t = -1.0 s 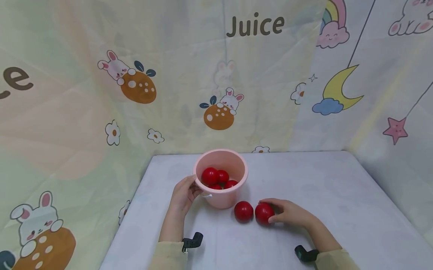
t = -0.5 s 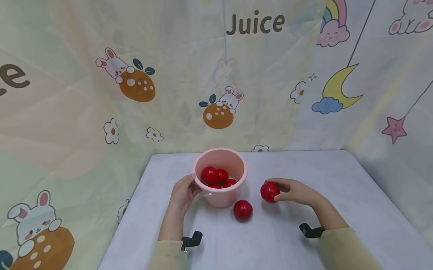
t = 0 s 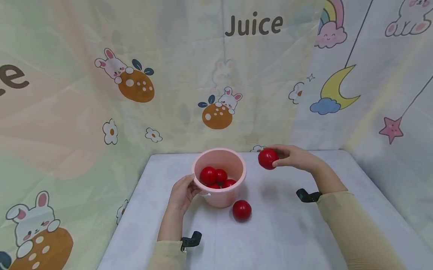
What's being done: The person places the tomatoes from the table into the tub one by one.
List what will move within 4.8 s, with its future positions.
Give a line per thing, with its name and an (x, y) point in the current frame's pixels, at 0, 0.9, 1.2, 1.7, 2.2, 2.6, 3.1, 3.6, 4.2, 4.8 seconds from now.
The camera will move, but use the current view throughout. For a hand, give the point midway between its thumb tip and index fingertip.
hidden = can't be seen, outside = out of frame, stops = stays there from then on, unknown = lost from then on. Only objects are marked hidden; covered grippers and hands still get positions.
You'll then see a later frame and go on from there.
red tomato: (268, 158) (235, 144) (222, 151) (210, 169) (218, 179) (223, 185) stops
right hand: (270, 158) (236, 143) (222, 152) (210, 166) (208, 168) (209, 164) (218, 155) (253, 168) (252, 200) (249, 206)

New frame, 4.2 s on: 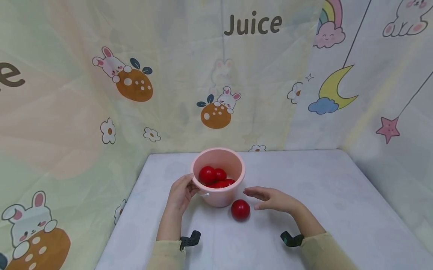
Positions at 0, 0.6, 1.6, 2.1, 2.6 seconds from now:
red tomato: (240, 210) (240, 210) (241, 209) (255, 181) (248, 151)
right hand: (251, 199) (247, 206) (243, 208) (256, 181) (252, 152)

